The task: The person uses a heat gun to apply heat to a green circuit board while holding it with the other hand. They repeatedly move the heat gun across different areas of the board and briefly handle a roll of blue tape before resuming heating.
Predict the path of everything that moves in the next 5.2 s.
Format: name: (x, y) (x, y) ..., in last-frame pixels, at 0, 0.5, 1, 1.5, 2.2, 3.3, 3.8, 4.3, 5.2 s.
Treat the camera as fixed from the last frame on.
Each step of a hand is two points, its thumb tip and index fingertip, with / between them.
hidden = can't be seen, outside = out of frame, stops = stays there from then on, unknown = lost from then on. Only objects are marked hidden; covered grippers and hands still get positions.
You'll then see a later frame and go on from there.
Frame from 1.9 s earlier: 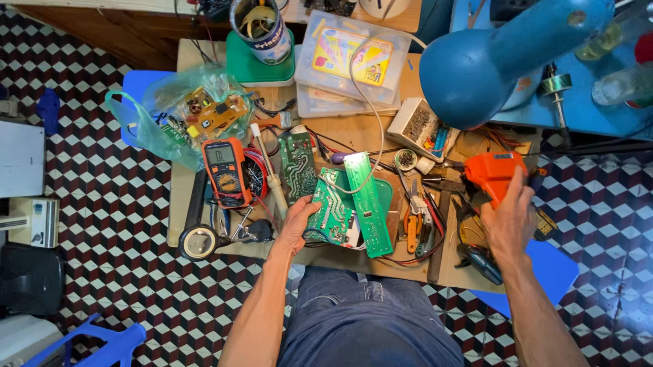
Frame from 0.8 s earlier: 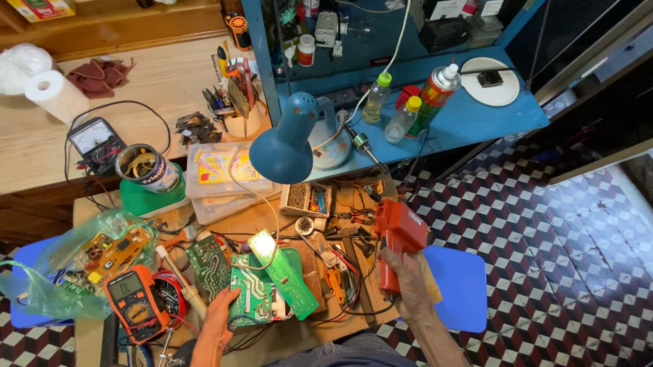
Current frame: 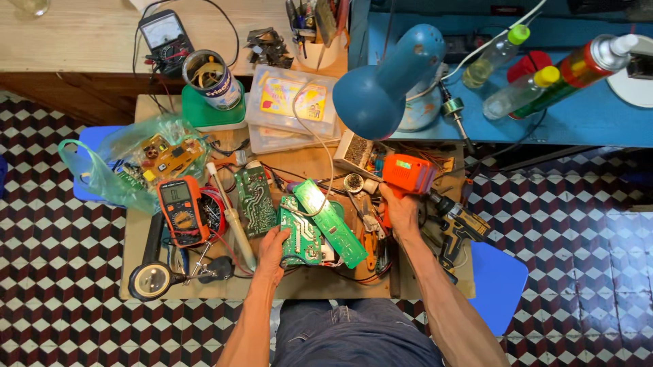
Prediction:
orange soldering gun: (407, 174) (399, 166) (391, 161) (391, 166) (390, 164) (409, 200) (405, 215) (411, 226) (399, 249)
left hand: (287, 230)/(292, 223) (288, 229)/(293, 223) (288, 229)/(292, 223) (288, 228)/(292, 222) (286, 229)/(291, 222) (272, 238)/(275, 229) (280, 234)/(284, 226) (286, 221)/(291, 214) (297, 211)/(304, 208)
right hand: (382, 187)/(380, 194) (374, 176)/(374, 186) (368, 173)/(368, 183) (367, 179)/(368, 184) (366, 175)/(365, 188) (381, 212)/(383, 213) (377, 227)/(382, 223) (381, 236)/(384, 231) (364, 250)/(370, 244)

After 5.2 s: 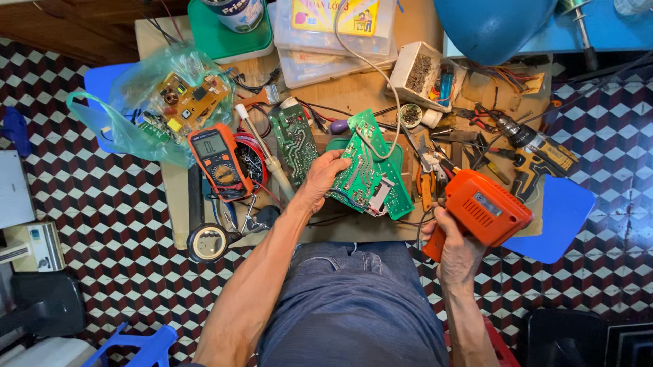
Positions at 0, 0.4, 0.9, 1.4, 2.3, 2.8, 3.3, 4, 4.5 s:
orange soldering gun: (485, 209) (482, 193) (471, 164) (456, 146) (454, 140) stops
wide green circuit board with ribbon cable: (362, 174) (361, 176) (350, 180) (345, 180) stops
left hand: (347, 161)/(353, 156) (345, 161)/(352, 156) (334, 168)/(340, 162) (329, 169)/(334, 164) stops
right hand: (439, 210)/(443, 201) (440, 196)/(443, 191) (438, 172)/(439, 170) (430, 156)/(426, 162) (426, 148)/(424, 152) stops

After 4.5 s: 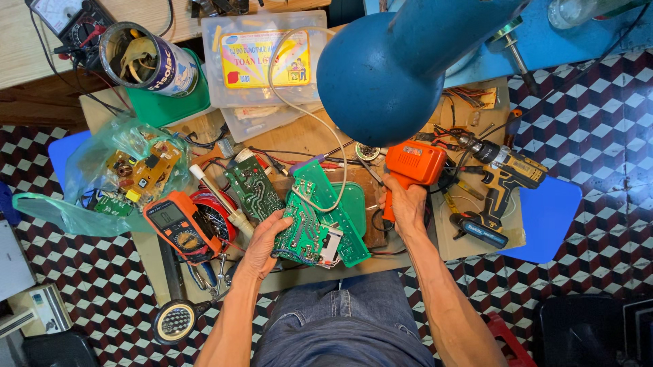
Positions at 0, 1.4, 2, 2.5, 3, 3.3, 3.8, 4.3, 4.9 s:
orange soldering gun: (414, 163) (415, 179) (420, 183) (438, 217) (428, 221) (436, 192) (419, 143) (415, 141) (399, 124)
wide green circuit board with ribbon cable: (308, 226) (309, 228) (309, 228) (303, 217) (312, 213) (308, 213) (314, 231) (321, 205) (318, 185)
left hand: (289, 219)/(297, 209) (288, 220)/(297, 210) (288, 222)/(296, 212) (283, 211)/(292, 199) (292, 206)/(300, 195) (290, 210)/(299, 198) (295, 225)/(302, 213) (307, 209)/(308, 196) (318, 189)/(312, 175)
right hand: (386, 176)/(386, 183) (387, 192)/(386, 195) (392, 195)/(390, 198) (415, 226)/(406, 226) (404, 228)/(398, 230) (412, 200)/(404, 203) (398, 156)/(393, 161) (414, 165)/(425, 170) outside

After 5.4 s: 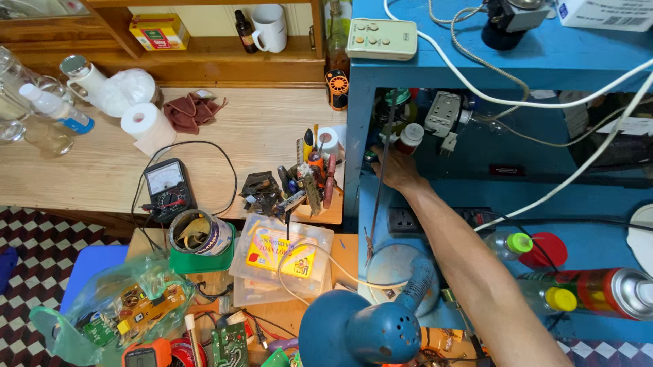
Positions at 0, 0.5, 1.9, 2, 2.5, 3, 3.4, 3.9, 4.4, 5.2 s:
small blue spool of solder wire: hidden (395, 162) outside outside outside outside outside outside outside outside
right hand: (375, 161)/(374, 145) (406, 148)/(408, 159) outside outside outside outside outside outside outside/(319, 366) outside

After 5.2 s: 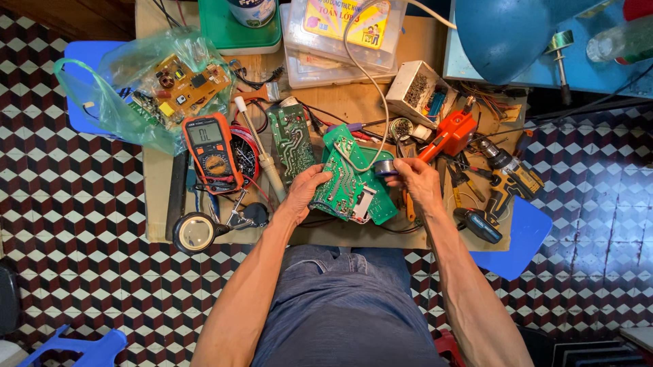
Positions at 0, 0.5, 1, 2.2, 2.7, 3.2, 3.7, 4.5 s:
right hand: (396, 162)/(395, 162) (401, 162)/(396, 159) (404, 171)/(405, 168) (376, 174)/(398, 164) (382, 169)/(396, 161) (384, 169)/(394, 164) (386, 167)/(392, 163) (400, 163)/(401, 163)

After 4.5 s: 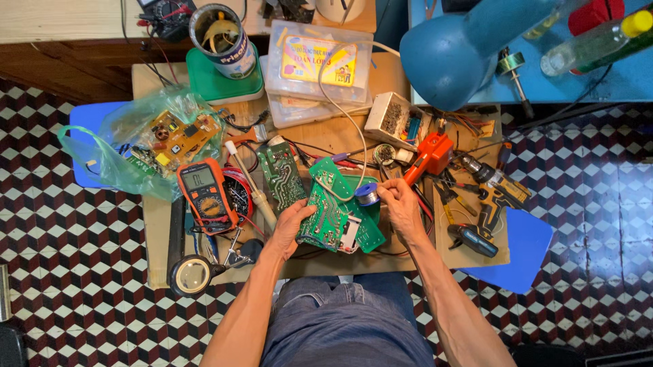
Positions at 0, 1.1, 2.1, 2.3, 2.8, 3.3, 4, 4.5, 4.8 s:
orange soldering gun: (434, 154) (434, 154) (435, 163) (438, 155) (480, 224) (420, 159) (360, 127) stops
wide green circuit board with ribbon cable: (330, 214) (325, 222) (336, 225) (333, 222) (336, 220) (335, 221) (340, 225) stops
small blue spool of solder wire: (367, 194) (294, 120) (300, 119) stops
right hand: (380, 188)/(381, 187) (307, 116)/(310, 111) (419, 178)/(417, 181) (422, 169)/(422, 173) (429, 232)/(434, 225) (384, 175)/(391, 173) (334, 151)/(342, 158) (332, 147)/(338, 155) (332, 147)/(336, 152)

